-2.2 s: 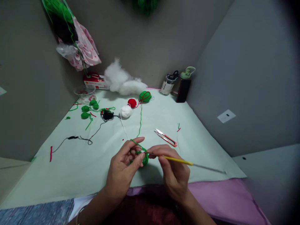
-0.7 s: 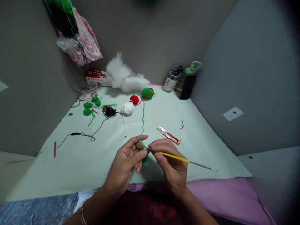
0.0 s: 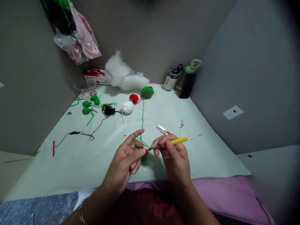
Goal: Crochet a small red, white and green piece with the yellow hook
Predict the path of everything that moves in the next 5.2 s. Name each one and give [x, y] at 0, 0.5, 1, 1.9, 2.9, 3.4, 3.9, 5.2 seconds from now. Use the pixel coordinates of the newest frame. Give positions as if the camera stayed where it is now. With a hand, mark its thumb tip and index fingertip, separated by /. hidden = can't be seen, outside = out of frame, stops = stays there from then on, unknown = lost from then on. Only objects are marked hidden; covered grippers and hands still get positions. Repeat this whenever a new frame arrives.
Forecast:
yellow crochet hook: [178, 141] [183, 160] [183, 159] [174, 146] [156, 178] [179, 150] [180, 168] [179, 149]
red, white and green crochet piece: [146, 152] [143, 150] [142, 147] [146, 149] [144, 150] stops
left hand: [149, 147]/[144, 130] [146, 146]/[139, 130] [146, 143]/[143, 130] [146, 144]/[148, 137] [146, 147]/[143, 133] [145, 145]/[144, 133] [144, 149]/[140, 131] [144, 144]/[145, 137]
right hand: [166, 140]/[160, 145] [159, 153]/[151, 153] [160, 150]/[152, 147] [156, 142]/[151, 144] [147, 157]/[139, 151] [159, 145]/[152, 147] [157, 157]/[150, 156] [159, 145]/[153, 145]

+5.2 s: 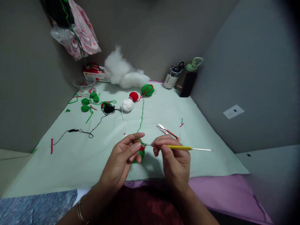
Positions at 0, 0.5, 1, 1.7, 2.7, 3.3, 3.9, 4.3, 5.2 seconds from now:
yellow crochet hook: [180, 148] [176, 140] [172, 182] [180, 147] [158, 175] [171, 142] [108, 89] [55, 88] [171, 143]
red, white and green crochet piece: [142, 148] [144, 148] [142, 146] [141, 147] hidden [145, 148] [85, 114] [56, 123] [145, 147]
loose green yarn bundle: [140, 156] [140, 156] [140, 156] [140, 156] [140, 156] [140, 156] [130, 147] [147, 118] [147, 118]
left hand: [144, 143]/[144, 135] [146, 146]/[147, 138] [144, 146]/[143, 136] [143, 143]/[143, 134] [147, 145]/[148, 133] [148, 140]/[149, 136] [96, 107]/[94, 107] [49, 107]/[43, 109] [148, 144]/[142, 125]
right hand: [159, 144]/[153, 144] [163, 139]/[156, 143] [151, 158]/[143, 153] [162, 142]/[156, 143] [149, 153]/[142, 148] [154, 140]/[149, 140] [143, 140]/[141, 144] [159, 120]/[154, 109] [155, 140]/[149, 139]

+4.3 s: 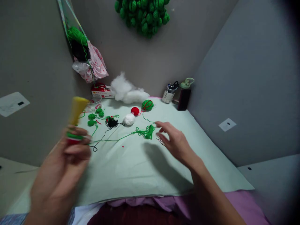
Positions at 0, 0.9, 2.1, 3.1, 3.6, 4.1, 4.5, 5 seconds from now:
yellow crochet hook: [77, 111] [168, 155] [178, 154] [170, 161] [175, 154] [174, 156] [165, 176] [174, 162]
red, white and green crochet piece: [74, 138] [146, 159] [145, 159] [146, 159] [145, 162] [148, 165] stops
left hand: [70, 126]/[68, 127] [148, 156]/[143, 138] [146, 155]/[146, 144] [149, 155]/[142, 139] [148, 156]/[147, 143] [150, 159]/[149, 145] [147, 154]/[148, 147] [148, 156]/[148, 145]
right hand: [158, 134]/[153, 124] [155, 153]/[149, 152] [162, 152]/[157, 155] [151, 156]/[146, 154] [158, 153]/[152, 154] [159, 154]/[154, 155] [151, 161]/[145, 156] [156, 156]/[151, 153]

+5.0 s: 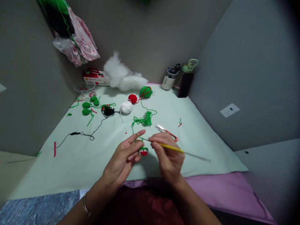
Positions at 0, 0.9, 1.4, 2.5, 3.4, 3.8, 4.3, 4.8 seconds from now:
yellow crochet hook: [172, 148] [168, 142] [172, 142] [168, 139] [171, 135] [176, 141] [168, 164] [168, 152]
red, white and green crochet piece: [143, 151] [144, 147] [142, 147] [148, 147] [147, 158] [139, 146] [138, 145] [143, 143]
left hand: [145, 143]/[145, 132] [147, 143]/[146, 132] [144, 139]/[140, 125] [149, 145]/[148, 133] [153, 150]/[153, 138] [141, 136]/[139, 128] [139, 136]/[137, 129] [144, 141]/[140, 132]
right hand: [153, 142]/[148, 140] [148, 141]/[142, 140] [155, 138]/[150, 139] [152, 138]/[147, 139] [155, 131]/[151, 130] [159, 139]/[155, 140] [149, 154]/[142, 152] [151, 146]/[145, 143]

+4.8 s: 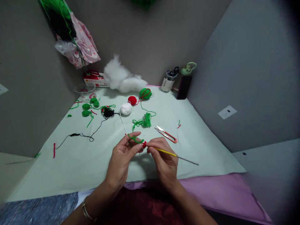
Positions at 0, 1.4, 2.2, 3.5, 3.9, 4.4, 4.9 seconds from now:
yellow crochet hook: [167, 153] [165, 145] [164, 141] [147, 142] [119, 126] [94, 116] [123, 121]
red, white and green crochet piece: [143, 144] [145, 148] [142, 147] [127, 147] [109, 140] [88, 134] [113, 132]
orange thread snips: [166, 134] [166, 134] [166, 134] [166, 134] [166, 134] [162, 132] [144, 131]
left hand: [143, 142]/[140, 133] [145, 146]/[143, 130] [146, 150]/[143, 130] [133, 136]/[131, 139] [108, 121]/[107, 128] [84, 124]/[84, 122] [114, 122]/[111, 125]
right hand: [150, 147]/[145, 144] [151, 145]/[147, 144] [151, 142]/[146, 141] [137, 146]/[132, 134] [123, 151]/[118, 127] [165, 135]/[166, 134] [136, 136]/[139, 138]

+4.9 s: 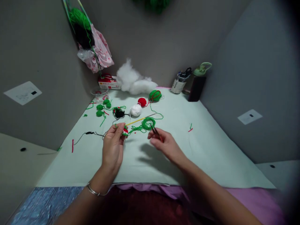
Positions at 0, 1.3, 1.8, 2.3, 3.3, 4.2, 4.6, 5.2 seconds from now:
yellow crochet hook: [134, 122] [133, 149] [135, 150] [138, 153] [110, 158] [109, 163] [113, 165] [147, 158]
red, white and green crochet piece: [125, 132] [131, 133] [131, 134] [133, 136] [94, 140] [96, 143] [101, 145] [139, 138]
orange thread snips: [156, 133] [156, 133] [152, 137] [149, 140] [134, 153] [139, 154] [136, 146] hidden
left hand: [127, 123]/[123, 126] [131, 129]/[127, 133] [131, 131]/[127, 134] [133, 131]/[129, 135] [103, 136]/[96, 138] [103, 139]/[97, 140] [108, 139]/[101, 141] [141, 136]/[139, 137]
right hand: [147, 138]/[150, 140] [145, 134]/[145, 142] [152, 137]/[146, 139] [144, 143]/[146, 137] [126, 141]/[121, 154] [133, 140]/[129, 153] [129, 133]/[128, 145] [140, 156]/[142, 137]

